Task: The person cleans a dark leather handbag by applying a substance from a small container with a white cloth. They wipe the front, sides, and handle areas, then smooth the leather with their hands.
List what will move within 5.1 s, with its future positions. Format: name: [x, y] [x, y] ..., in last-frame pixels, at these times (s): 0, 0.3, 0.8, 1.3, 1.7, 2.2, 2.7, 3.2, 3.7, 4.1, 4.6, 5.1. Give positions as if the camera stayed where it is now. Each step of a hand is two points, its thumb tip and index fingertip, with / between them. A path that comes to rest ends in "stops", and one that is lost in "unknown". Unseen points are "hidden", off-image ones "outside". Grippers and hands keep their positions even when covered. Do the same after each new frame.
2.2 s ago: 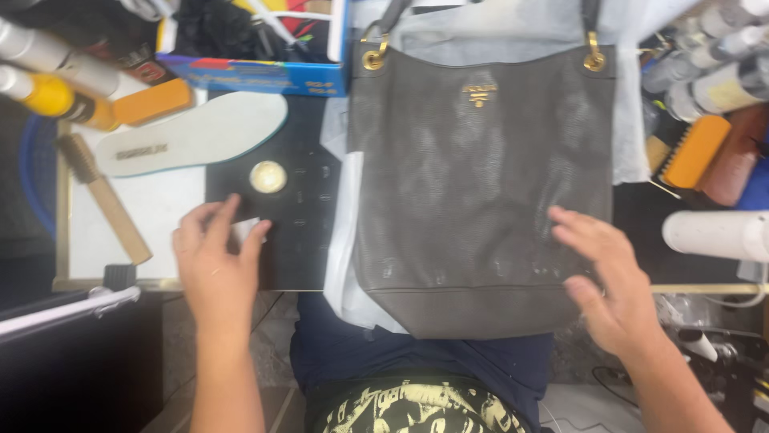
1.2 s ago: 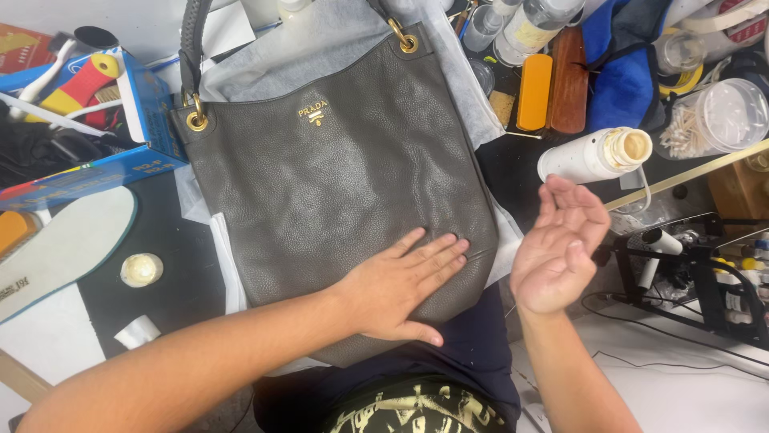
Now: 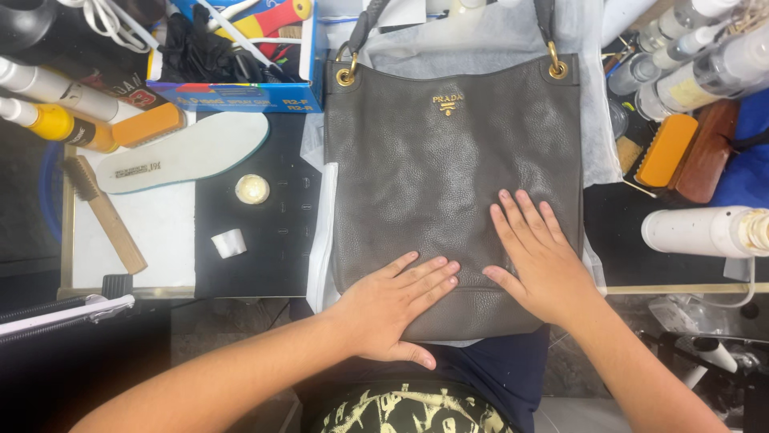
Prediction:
left hand: [435, 369]/[451, 274] [356, 380]/[350, 281] [395, 306]/[344, 239] [366, 269]/[361, 218] [348, 256]/[361, 225] [335, 241]/[350, 231] [332, 239]/[350, 228] [338, 239]/[354, 225] [333, 239]/[351, 226] [341, 234]/[354, 225] [447, 268]/[454, 246] [510, 301]/[573, 253]
right hand: [485, 271]/[497, 206] [486, 269]/[496, 206] [482, 268]/[494, 205] [479, 304]/[459, 250] [448, 335]/[428, 261] [379, 349]/[342, 281] [391, 345]/[346, 288] [399, 319]/[371, 246] [383, 355]/[351, 287] [546, 336]/[537, 269] [579, 310]/[587, 301] [545, 321]/[541, 318]

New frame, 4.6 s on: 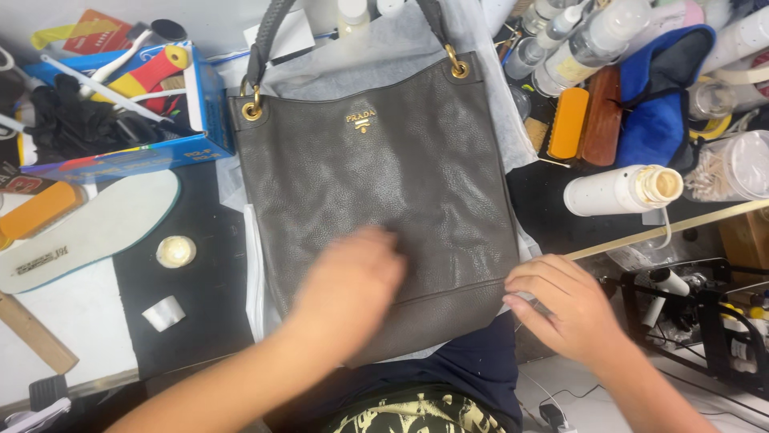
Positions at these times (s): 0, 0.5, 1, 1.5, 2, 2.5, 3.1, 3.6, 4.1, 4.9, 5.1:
left hand: [387, 290]/[389, 266] [456, 304]/[502, 246] [452, 246]/[444, 168] [448, 261]/[461, 213] [443, 214]/[449, 190] [422, 221]/[434, 209] [422, 214]/[433, 198] [421, 234]/[424, 216] [417, 242]/[422, 217] [306, 250]/[320, 245] [316, 221]/[343, 213]
right hand: [515, 301]/[520, 291] [490, 317]/[487, 315] [483, 309]/[482, 309] [487, 315]/[484, 314] [483, 316]/[483, 315] [480, 316]/[481, 315] [493, 293]/[491, 295] [516, 203]/[509, 187] [529, 204]/[523, 188] [498, 190]/[470, 177] [458, 185]/[428, 174]

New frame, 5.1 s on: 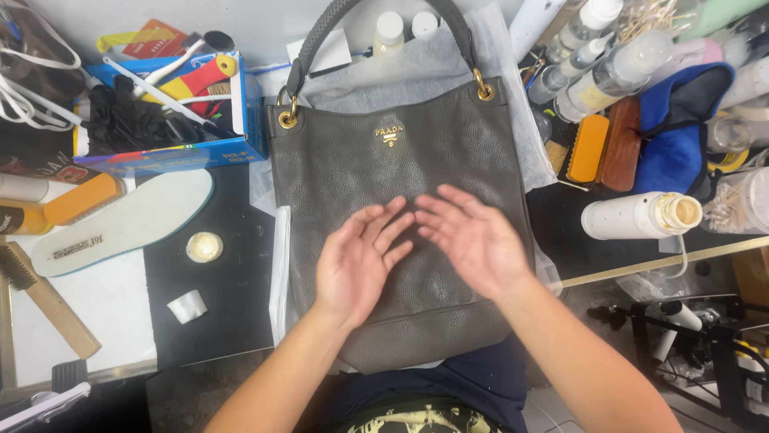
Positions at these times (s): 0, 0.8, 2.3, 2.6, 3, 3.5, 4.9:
left hand: [345, 227]/[371, 220] [358, 173]/[375, 172] [360, 166]/[307, 136] [366, 164]/[312, 144] [365, 169]/[315, 148] [365, 158]/[316, 141] [360, 168]/[320, 145]
right hand: [485, 200]/[454, 187] [479, 156]/[446, 147] [506, 157]/[509, 148] [501, 164]/[506, 153] [505, 166]/[510, 157] [496, 165]/[507, 149] [442, 156]/[471, 99]

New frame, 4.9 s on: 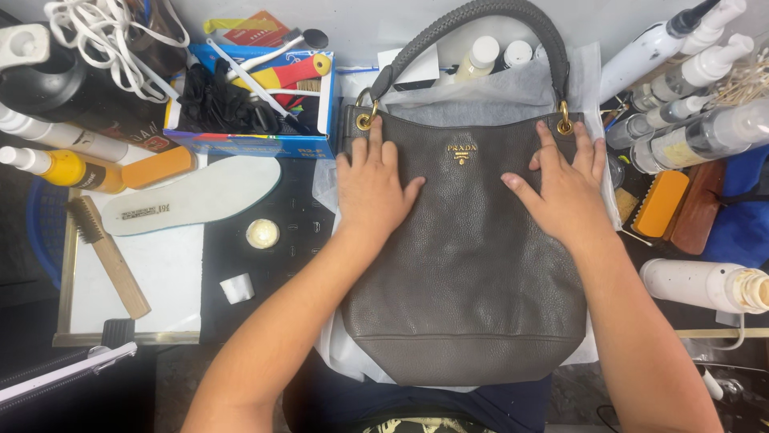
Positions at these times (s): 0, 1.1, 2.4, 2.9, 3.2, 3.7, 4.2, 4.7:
left hand: [421, 181]/[385, 152] [467, 191]/[480, 201] [378, 211]/[413, 199] [396, 118]/[415, 99] [378, 124]/[402, 98] [443, 146]/[430, 116] [467, 224]/[458, 162] [391, 212]/[395, 192]
right hand: [505, 183]/[543, 131] [555, 183]/[525, 177] [549, 219]/[504, 200] [546, 112]/[504, 95] [573, 129]/[524, 104] [566, 126]/[537, 100] [572, 178]/[549, 161] [583, 170]/[569, 159]

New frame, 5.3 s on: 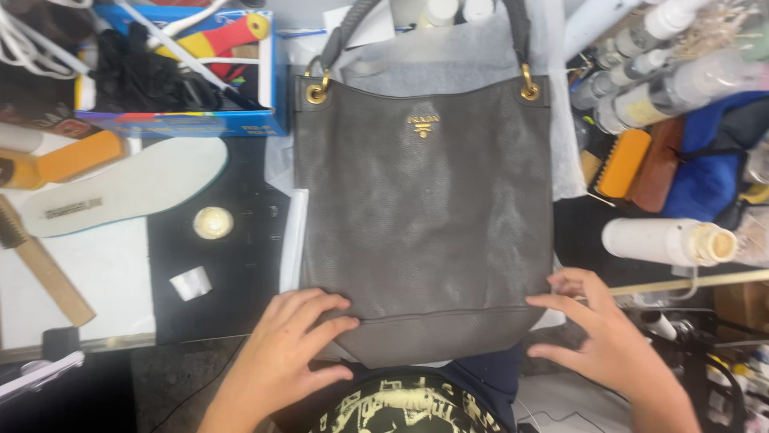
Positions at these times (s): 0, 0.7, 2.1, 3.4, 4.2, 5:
left hand: [350, 375]/[352, 323] [346, 345]/[311, 310] [471, 234]/[498, 220] [404, 224]/[419, 183] [409, 212]/[422, 206] [350, 322]/[326, 326]
right hand: [534, 352]/[533, 305] [546, 320]/[568, 292] [582, 296]/[585, 275] [555, 276]/[562, 263] [561, 284]/[567, 270] [552, 317]/[562, 259]

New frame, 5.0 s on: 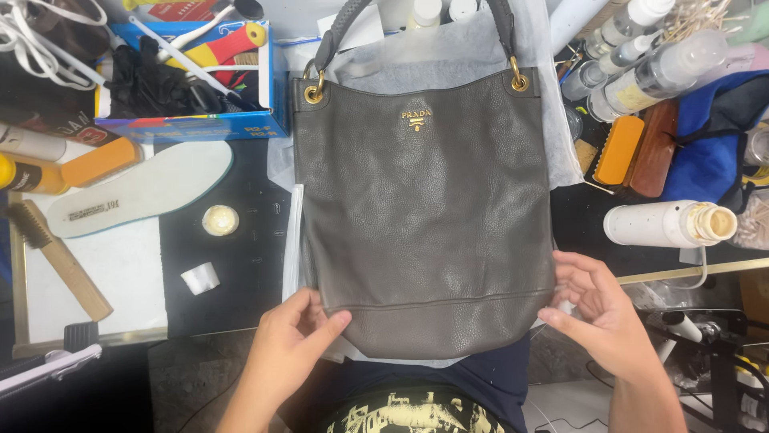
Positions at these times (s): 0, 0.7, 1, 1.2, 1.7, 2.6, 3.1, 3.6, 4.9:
dark grey leather Prada handbag: [424, 214] [414, 205] [419, 209] [418, 206] [422, 188] [419, 194] [415, 186] stops
left hand: [345, 317]/[322, 322] [330, 287]/[305, 259] [336, 301]/[320, 273] [320, 272]/[305, 267] [327, 200]/[296, 205] [328, 253]/[301, 217] [313, 195]/[298, 193] [458, 292]/[454, 233] [380, 264]/[363, 205]
right hand: [545, 315]/[554, 258] [520, 308]/[518, 270] [524, 294]/[536, 271] [539, 269]/[556, 255] [526, 212]/[549, 197] [523, 208]/[545, 195] [514, 185]/[535, 187] [514, 195]/[548, 170] [441, 260]/[466, 192]

